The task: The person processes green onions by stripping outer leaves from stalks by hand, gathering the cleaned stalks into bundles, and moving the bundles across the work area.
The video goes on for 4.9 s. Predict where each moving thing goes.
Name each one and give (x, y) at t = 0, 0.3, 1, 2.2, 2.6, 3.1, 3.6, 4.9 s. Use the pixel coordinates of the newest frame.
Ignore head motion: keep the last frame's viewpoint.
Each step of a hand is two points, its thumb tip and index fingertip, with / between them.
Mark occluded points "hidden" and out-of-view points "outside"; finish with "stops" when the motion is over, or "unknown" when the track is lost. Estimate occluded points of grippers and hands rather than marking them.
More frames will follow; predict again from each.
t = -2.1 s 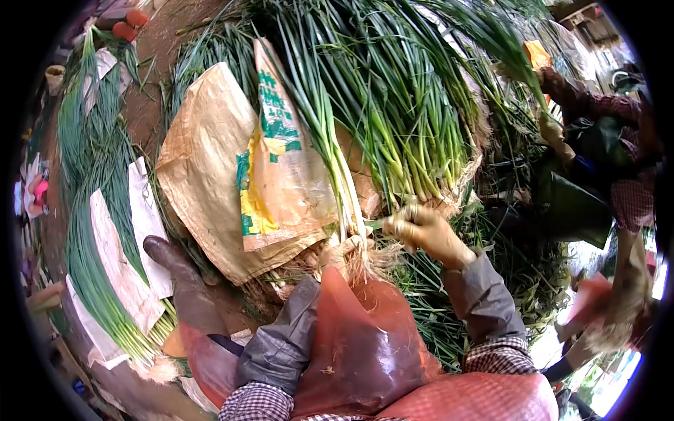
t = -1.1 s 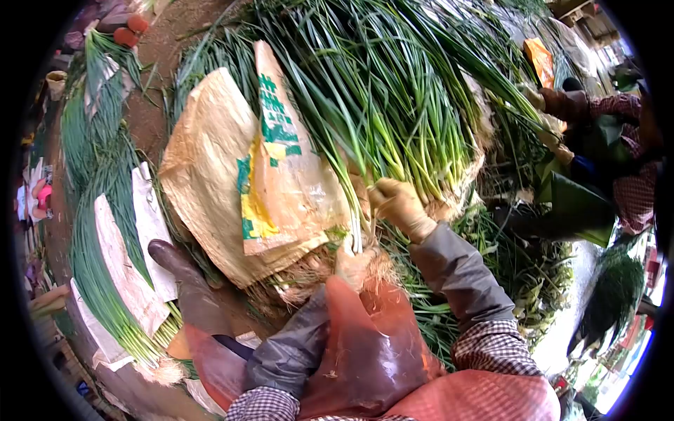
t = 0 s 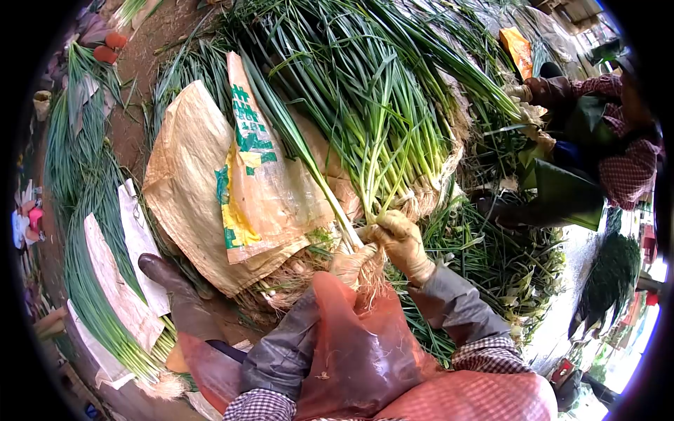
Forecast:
bunch of green onions: (339, 189) (339, 190) (335, 191) (102, 142) (237, 190) (252, 202) (254, 198) (269, 196)
left hand: (374, 246)/(370, 232) (369, 251)/(367, 240) (358, 265)/(359, 254) (109, 241)/(114, 259) (298, 225)/(298, 217) (341, 233)/(341, 224) (332, 243)/(339, 237) (327, 249)/(336, 244)
right hand: (371, 230)/(374, 225) (402, 235)/(395, 236) (432, 284)/(431, 280) (386, 117)/(386, 104) (418, 284)/(413, 274) (339, 208)/(342, 205) (380, 162)/(379, 176) (417, 294)/(420, 291)

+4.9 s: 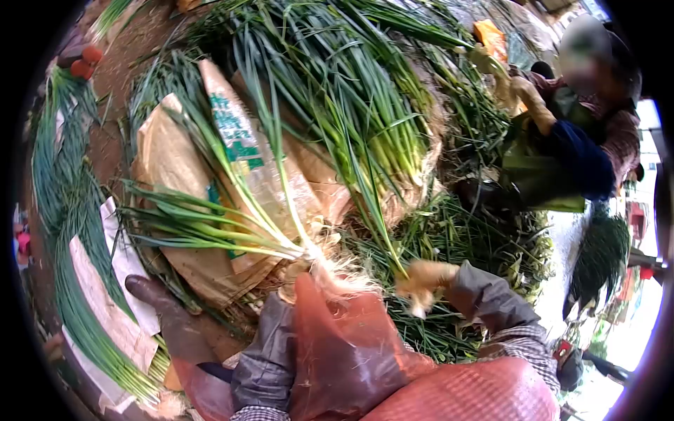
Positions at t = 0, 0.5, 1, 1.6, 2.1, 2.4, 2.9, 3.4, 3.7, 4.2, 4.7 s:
bunch of green onions: (247, 205) (239, 204) (255, 194) (274, 204) (270, 198) (269, 196) (229, 193) (244, 204) (256, 200) (251, 190) (270, 199)
left hand: (309, 255)/(319, 249) (299, 250)/(312, 243) (328, 243)/(336, 237) (350, 248)/(345, 239) (333, 258)/(344, 247) (342, 264)/(341, 252) (300, 287)/(299, 271) (312, 267)/(314, 247) (312, 266)/(325, 246) (320, 247)/(325, 236) (333, 257)/(340, 242)
right hand: (405, 292)/(408, 289) (414, 280)/(412, 280) (398, 174)/(404, 169) (367, 202)/(363, 198) (351, 229)/(340, 227) (343, 234)/(349, 230) (387, 199)/(390, 194) (372, 151)/(367, 136) (349, 240)/(347, 244) (358, 167)/(366, 162) (368, 231)/(367, 236)

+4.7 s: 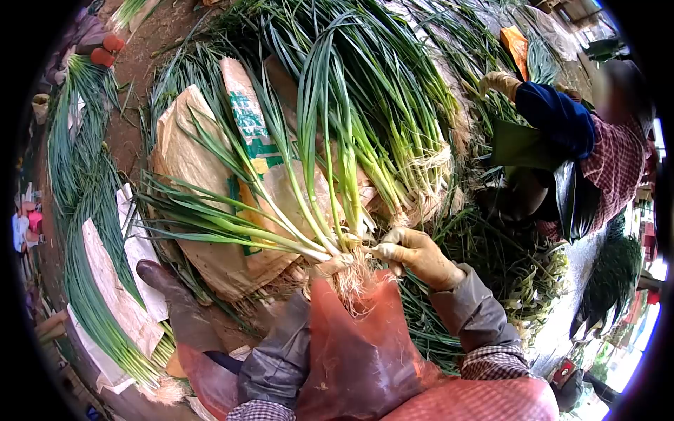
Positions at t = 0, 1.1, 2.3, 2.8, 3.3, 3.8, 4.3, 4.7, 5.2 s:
bunch of green onions: (290, 200) (299, 196) (299, 195) (300, 175) (294, 194) (281, 190) (116, 246) hidden outside
left hand: (349, 264)/(357, 248) (351, 256)/(357, 248) (338, 258)/(342, 244) (338, 269)/(341, 252) (333, 261)/(335, 243) (313, 257)/(333, 238) (155, 358)/(159, 298) unknown
right hand: (387, 241)/(386, 245) (376, 252)/(374, 250) (361, 221)/(356, 224) (352, 233)/(362, 234) (380, 252)/(384, 252) (337, 230)/(334, 233) (296, 387)/(289, 382) (323, 356)/(286, 335) (386, 238)/(381, 230)

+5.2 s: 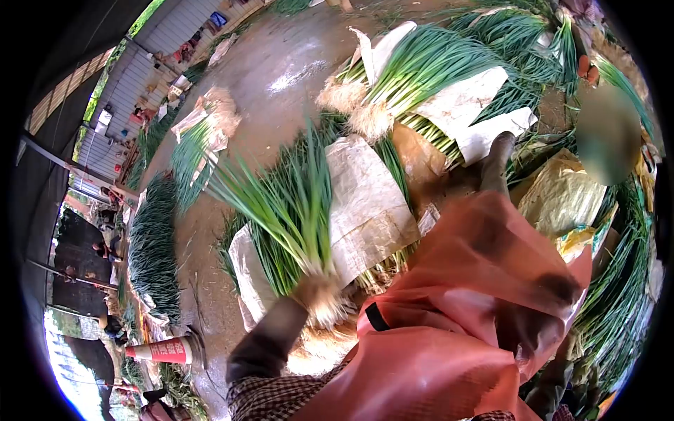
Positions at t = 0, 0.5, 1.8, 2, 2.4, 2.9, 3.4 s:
left hand: (330, 275)/(338, 272) (378, 219)/(374, 215) (566, 301)/(565, 301) (559, 305)/(559, 300) (568, 297)/(568, 301) (564, 309)/(566, 304) (561, 303)/(563, 298)
right hand: (570, 323)/(567, 321) (503, 382)/(501, 384) (589, 290)/(585, 290) (578, 294)/(573, 294) (520, 369)/(519, 370) (583, 300)/(580, 300) (582, 300)/(573, 302)

